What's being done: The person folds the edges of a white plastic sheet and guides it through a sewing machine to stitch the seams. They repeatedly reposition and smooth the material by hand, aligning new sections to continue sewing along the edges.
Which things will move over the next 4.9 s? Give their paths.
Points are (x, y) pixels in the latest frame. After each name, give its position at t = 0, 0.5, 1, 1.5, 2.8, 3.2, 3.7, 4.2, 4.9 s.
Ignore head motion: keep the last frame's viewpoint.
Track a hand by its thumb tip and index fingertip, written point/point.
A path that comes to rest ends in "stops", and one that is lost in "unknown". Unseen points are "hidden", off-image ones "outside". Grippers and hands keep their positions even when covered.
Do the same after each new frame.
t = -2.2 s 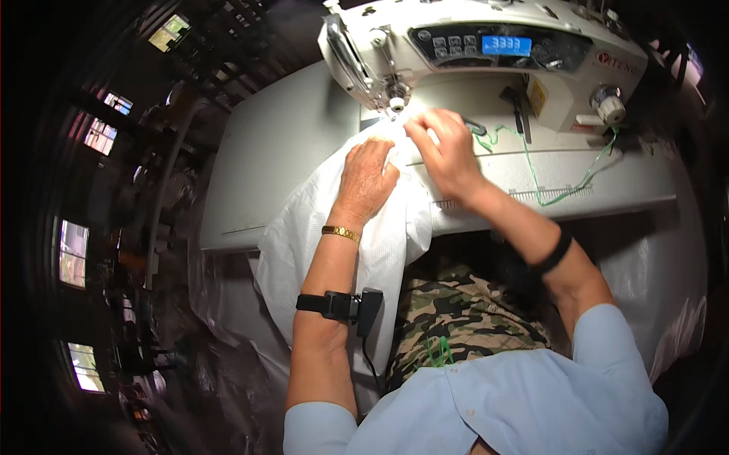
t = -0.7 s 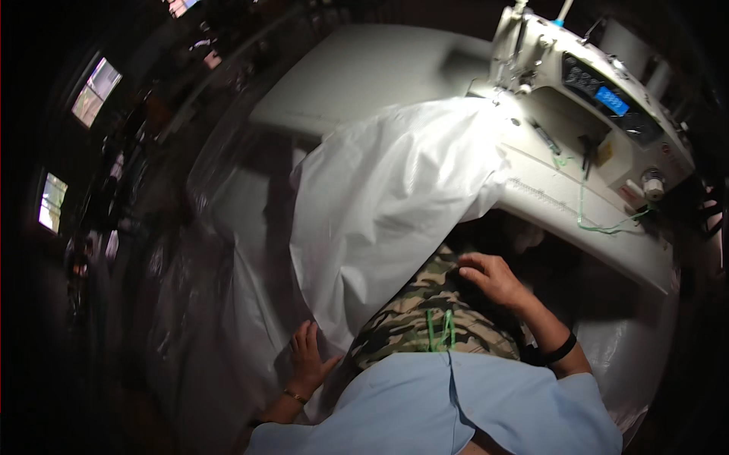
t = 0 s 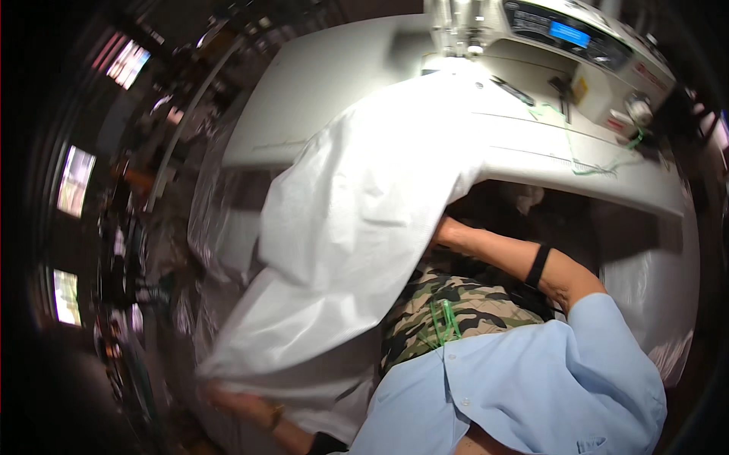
white woven plastic sheet: (353, 216) (303, 196) (297, 238) (264, 208) (335, 216) (340, 216) (339, 223) (344, 224) (375, 204)
left hand: (219, 389)/(206, 378) (177, 227)/(165, 211) (290, 359)/(290, 356) (189, 381)/(191, 372) (358, 263)/(366, 261) (301, 211)/(317, 209) (307, 209)/(322, 211) (368, 261)/(370, 266) (400, 281)/(398, 283)
right hand: (399, 222)/(396, 216) (380, 254)/(370, 246) (387, 204)/(384, 194) (353, 249)/(325, 275) (409, 310)/(415, 312) (421, 213)/(423, 208) (391, 257)/(400, 256) (418, 319)/(422, 322) (398, 332)/(399, 325)

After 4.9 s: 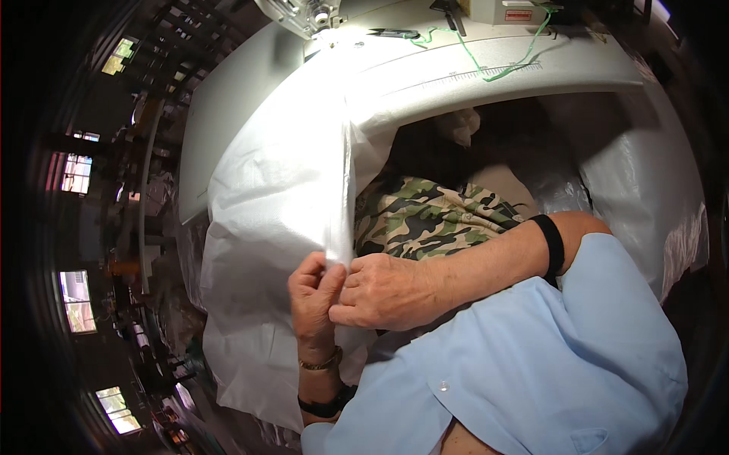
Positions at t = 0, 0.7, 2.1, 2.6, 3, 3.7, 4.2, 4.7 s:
white woven plastic sheet: (285, 205) (271, 186) (279, 223) (286, 222) (271, 205) (253, 217) (276, 247) (281, 263)
left hand: (338, 266)/(339, 268) (259, 252)/(255, 248) (369, 255)/(371, 259) (355, 262)/(360, 265) (252, 260)/(252, 260) (330, 283)/(331, 277) (354, 269)/(349, 261) (354, 269)/(345, 251)
right hand: (357, 315)/(354, 308) (378, 156)/(375, 166) (397, 277)/(412, 277) (388, 312)/(382, 303) (343, 209)/(340, 182) (308, 268)/(300, 259) (342, 208)/(336, 203) (355, 237)/(345, 224)

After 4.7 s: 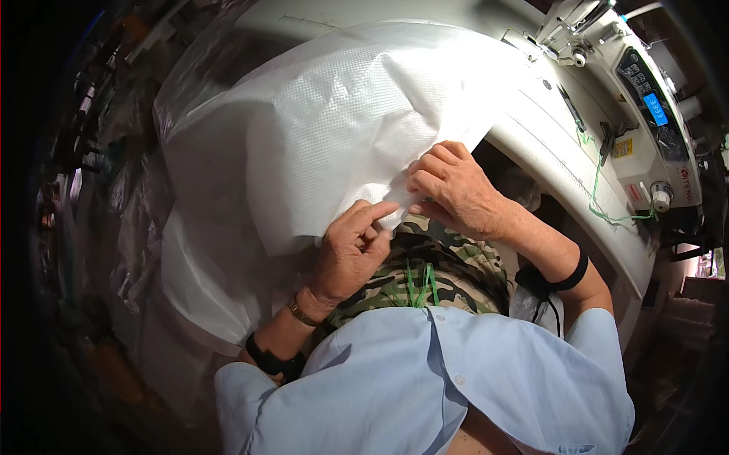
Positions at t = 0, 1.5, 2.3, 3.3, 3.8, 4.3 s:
white woven plastic sheet: (319, 159) (362, 120) (385, 92) (403, 91) (401, 75) (373, 70)
left hand: (387, 232)/(396, 210) (396, 195)/(406, 180) (364, 201)/(373, 189) (438, 204)/(435, 202) (486, 132)/(480, 128) (519, 86)/(512, 81)
right hand: (414, 208)/(420, 190) (445, 154)/(472, 138) (489, 101)/(508, 86) (496, 99)/(514, 86) (501, 98)/(515, 86) (521, 90)/(519, 86)

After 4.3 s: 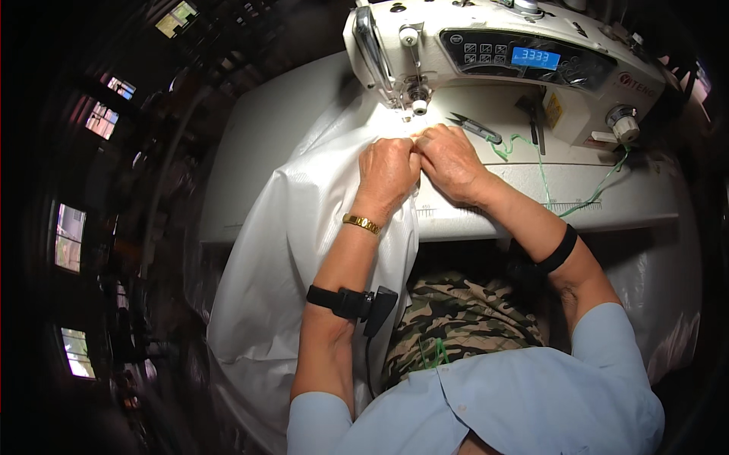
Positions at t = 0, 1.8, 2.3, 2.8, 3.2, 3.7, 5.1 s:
white woven plastic sheet: (302, 245) (341, 278) (348, 276) (345, 280) (352, 281) (357, 294) (348, 307)
left hand: (414, 155)/(407, 153) (258, 344)/(252, 336) (352, 334)/(334, 322) (337, 327)/(318, 310) (331, 360)/(312, 342) (370, 363)/(369, 334) (376, 347)/(375, 321)
right hand: (420, 155)/(418, 149) (470, 342)/(465, 323) (505, 334)/(511, 327) (417, 317)/(408, 286) (347, 369)/(350, 360) (367, 406)/(371, 396) (391, 373)/(398, 375)

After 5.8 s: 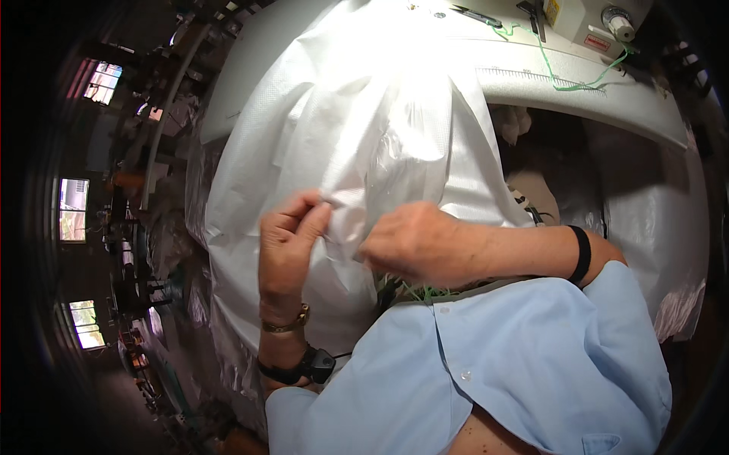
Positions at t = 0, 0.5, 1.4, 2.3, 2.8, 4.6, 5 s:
white woven plastic sheet: (342, 165) (332, 165) (334, 147) (320, 197) (330, 182) (320, 195) (313, 202)
left hand: (328, 206)/(338, 204) (287, 162)/(295, 163) (336, 192)/(335, 192) (314, 242)/(311, 236) (306, 240)/(302, 240) (353, 232)/(354, 231) (354, 232)/(355, 230)
right hand: (377, 257)/(382, 250) (426, 86)/(405, 71) (419, 202)/(415, 205) (414, 237)/(411, 230) (340, 256)/(330, 251) (423, 253)/(418, 245) (412, 269)/(418, 260)

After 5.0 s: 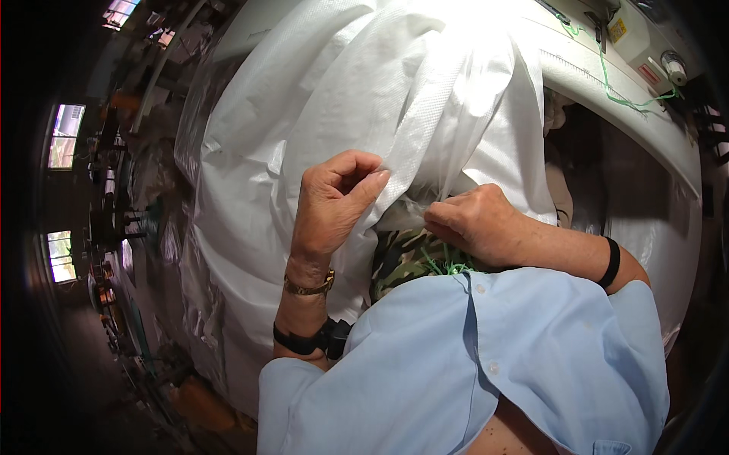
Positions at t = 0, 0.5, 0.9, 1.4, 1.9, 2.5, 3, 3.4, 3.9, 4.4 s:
white woven plastic sheet: (342, 131) (344, 134) (346, 118) (368, 110) (379, 103) (358, 111) (353, 114) (369, 82) (316, 20) (335, 113)
left hand: (385, 173)/(386, 172) (390, 176)/(391, 173) (392, 181)/(395, 183) (423, 199)/(432, 200) (418, 179)/(420, 186) (434, 171)/(438, 167) (425, 182)/(429, 182) (320, 125)/(320, 121) (357, 140)/(357, 137) (389, 181)/(393, 176)
right hand: (433, 231)/(443, 222) (434, 218)/(434, 204) (431, 239)/(442, 233) (419, 251)/(432, 245) (471, 226)/(475, 211) (480, 227)/(494, 221) (418, 256)/(435, 249) (431, 121)/(446, 88) (257, 150)/(244, 142) (427, 156)/(433, 145)

